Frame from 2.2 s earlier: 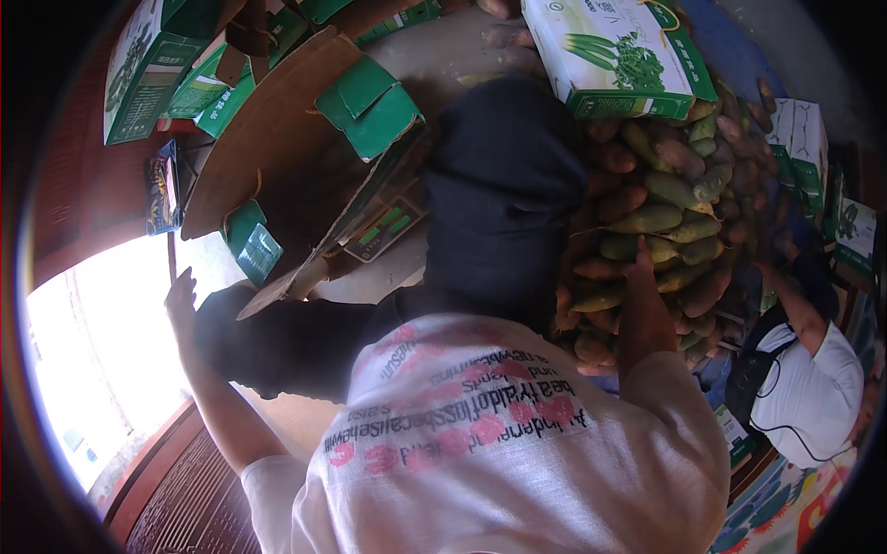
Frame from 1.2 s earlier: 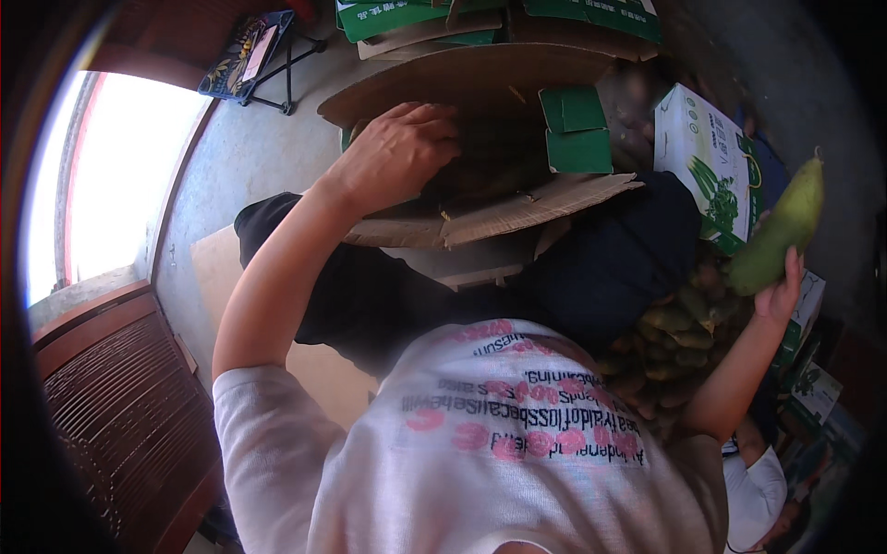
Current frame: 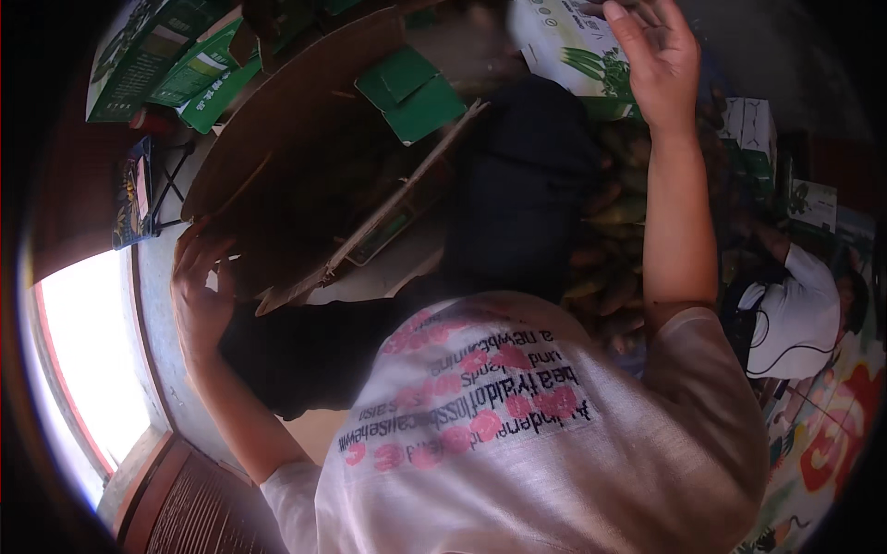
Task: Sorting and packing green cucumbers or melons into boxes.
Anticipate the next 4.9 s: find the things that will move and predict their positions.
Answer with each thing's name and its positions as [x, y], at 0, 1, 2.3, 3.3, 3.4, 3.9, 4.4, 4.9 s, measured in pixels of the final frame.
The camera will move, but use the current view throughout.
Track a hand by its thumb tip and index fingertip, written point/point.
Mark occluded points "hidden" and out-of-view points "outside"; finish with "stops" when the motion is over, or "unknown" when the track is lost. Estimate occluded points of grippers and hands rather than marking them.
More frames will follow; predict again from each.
green radish with long root: hidden [608, 205] [730, 106] [340, 172] hidden hidden hidden hidden
left hand: [216, 260]/[228, 239] [138, 302]/[138, 292] [208, 138]/[204, 127] [217, 182]/[213, 173] [216, 181]/[213, 169] [204, 166]/[203, 157] [152, 186]/[167, 177] [151, 211]/[141, 194]
right hand: [612, 5]/outside [593, 209]/[594, 212] [763, 132]/[710, 70] [370, 157]/[339, 144] [347, 164]/[312, 153] [637, 129]/[636, 115] [562, 255]/[563, 249] [559, 239]/[558, 232]

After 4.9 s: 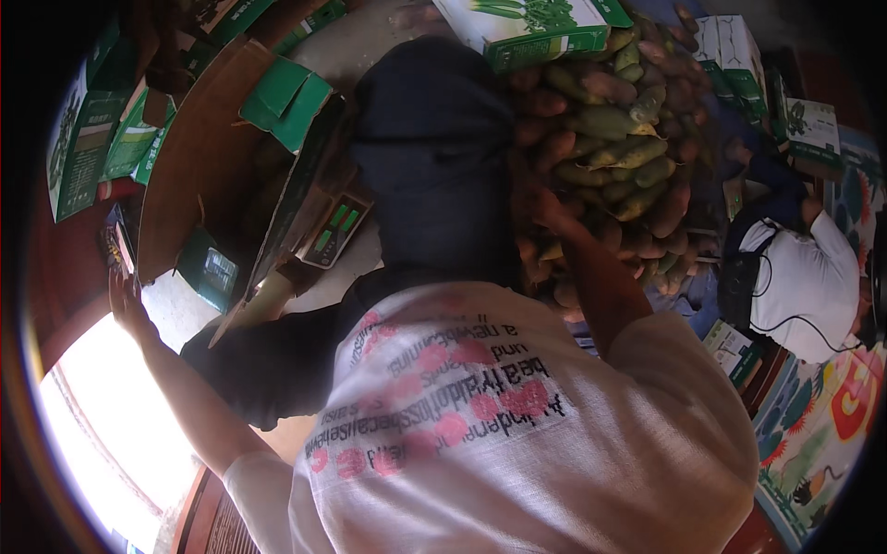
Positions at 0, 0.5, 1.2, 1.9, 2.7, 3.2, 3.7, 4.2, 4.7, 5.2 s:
open green cardboard box with large flaps: [243, 187] [243, 187] [243, 187] [243, 187] [243, 187] [243, 187] [243, 187] [243, 187] [227, 195] [226, 196]
left hand: [125, 279]/[114, 268] [120, 323]/[113, 309] [145, 346]/[142, 335] [128, 235]/[120, 218] [149, 232]/[147, 227] [126, 247]/[127, 233] [96, 290]/[94, 274] [81, 317]/[100, 305] [163, 247]/[157, 233] [163, 227]/[159, 227]
right hand: [524, 197]/[522, 191] [548, 180]/[557, 167] [533, 170]/[559, 159] [582, 74]/[596, 49] [222, 197]/[201, 168] [557, 142]/[559, 129] [496, 225]/[493, 205] outside/[529, 8] [280, 218]/[297, 208] [266, 180]/[271, 179]

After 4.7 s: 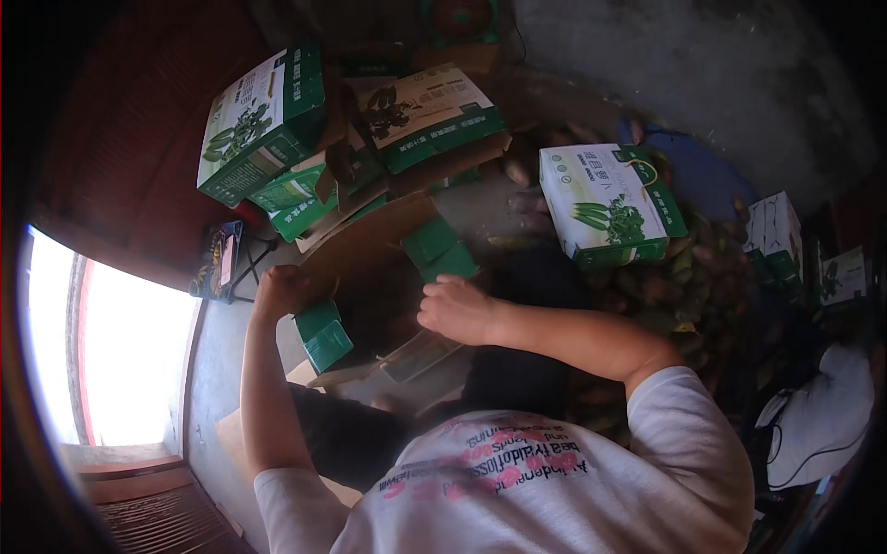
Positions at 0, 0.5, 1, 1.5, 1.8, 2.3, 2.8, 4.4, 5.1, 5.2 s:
open green cardboard box with large flaps: [377, 284] [372, 284] [236, 312] [233, 453] [305, 527] [310, 532] [310, 532] hidden hidden hidden
white and green carton with yellow handles: [607, 202] [607, 202] [607, 202] [607, 202] [607, 202] [607, 202] [607, 202] [610, 203] [588, 182] [578, 180]
left hand: [306, 284]/[304, 270] [311, 269]/[307, 267] [191, 306]/[185, 301] [212, 483]/[210, 480] outside [282, 553]/[265, 545] [356, 476]/[354, 471] [212, 360]/[206, 346] [261, 272]/[261, 254] [267, 274]/[267, 254]
right hand: [428, 324]/[440, 323] [427, 295]/[431, 296] [257, 302]/[254, 309] [243, 437]/[244, 439] [321, 509]/[323, 508] [268, 457]/[251, 460] [472, 249]/[464, 228] [639, 235]/[626, 233] [649, 190]/[669, 178] [632, 188]/[657, 171]

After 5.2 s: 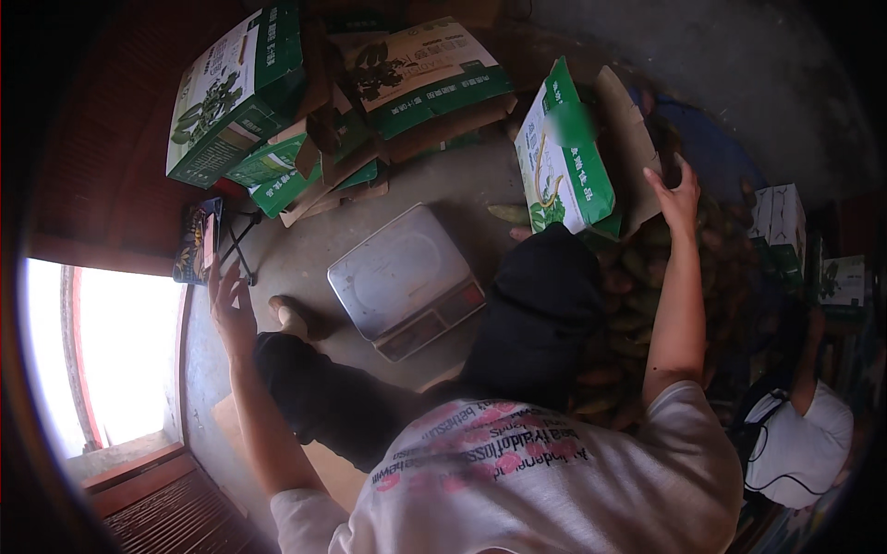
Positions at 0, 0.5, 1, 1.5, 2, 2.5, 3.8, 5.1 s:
white and green carton with yellow handles: [585, 152] [582, 150] [567, 110] [356, 241] [349, 276] [365, 266] stops
left hand: [241, 280]/[238, 259] [273, 266]/[273, 247] [292, 269]/[289, 249] [267, 319]/[257, 284] [292, 346]/[277, 320] [282, 326]/[288, 316] [230, 341]/[224, 327] [217, 336]/[216, 322]
right hand: [649, 170]/[676, 152] [647, 174]/[663, 159] [639, 59]/[636, 43] [394, 162]/[388, 147] [392, 228]/[371, 208] [622, 253]/[627, 234] [593, 318]/[613, 311] [672, 199]/[669, 201]

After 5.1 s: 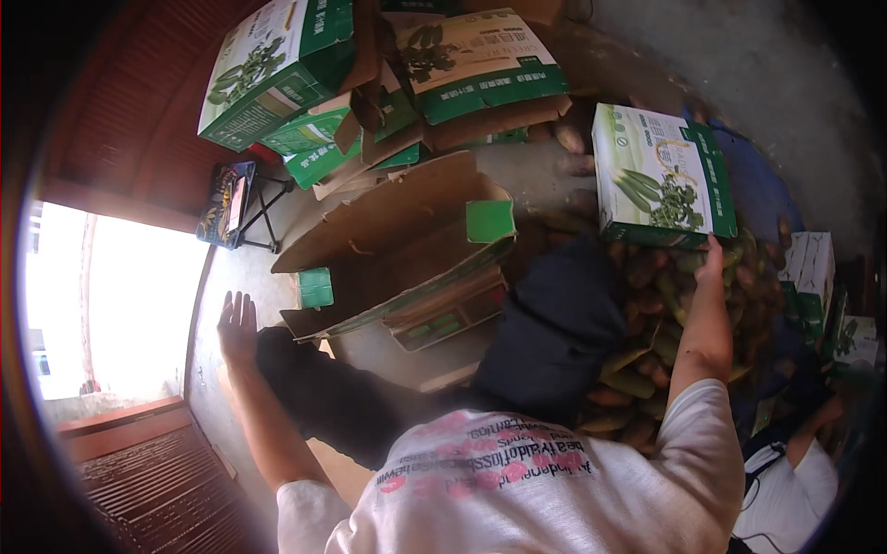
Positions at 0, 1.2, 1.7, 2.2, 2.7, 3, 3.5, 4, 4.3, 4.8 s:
white and green carton with yellow handles: [399, 249] [399, 249] [399, 249] [399, 249] [399, 249] [399, 249] [399, 249] [382, 261] [391, 272] [389, 278]
white and green printed carton: [663, 173] [551, 2] [444, 68] stops
thick pale green radish: hidden hidden hidden hidden hidden hidden [646, 359] [438, 234] [386, 271] [394, 287]
left hand: [225, 308]/[226, 294] [237, 244]/[232, 227] [219, 250]/[215, 233] [226, 252]/[226, 241] [216, 288]/[209, 271] [224, 303]/[222, 286] [257, 260]/[255, 236] [310, 251]/[308, 242] [308, 254]/[310, 254] [305, 254]/[307, 255]
right hand: [703, 229]/[700, 231] [705, 3]/[706, 4] [521, 65]/[522, 55] [654, 241]/[655, 232] [598, 362]/[608, 344] [609, 378]/[611, 360] [650, 370]/[663, 334] [485, 242]/[460, 197] [404, 278]/[394, 253] [409, 293]/[409, 286]

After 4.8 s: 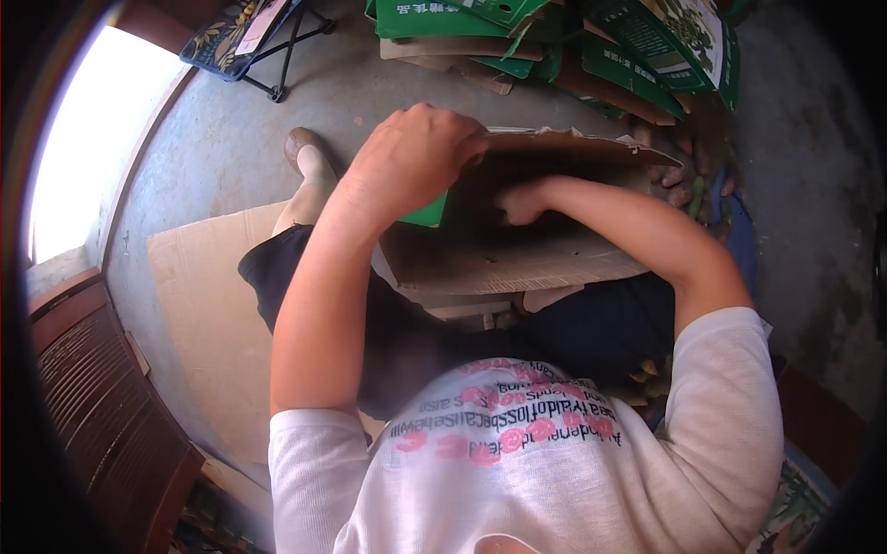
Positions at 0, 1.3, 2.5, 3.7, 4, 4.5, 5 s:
white and green carton with yellow handles: [520, 211] [530, 187] [530, 187] [527, 211] [525, 214] [531, 196] [531, 196]
left hand: [484, 144]/[468, 142] [281, 150]/[286, 131] [314, 146]/[321, 121] [491, 152]/[478, 148] [484, 150]/[469, 147] [489, 100]/[482, 72] [313, 129]/[323, 106]
right hand: [505, 225]/[495, 214] [595, 314]/[602, 309] [646, 321]/[633, 307] [490, 212]/[478, 170] [511, 197]/[481, 172] [762, 277]/[766, 252] [579, 342]/[584, 337]

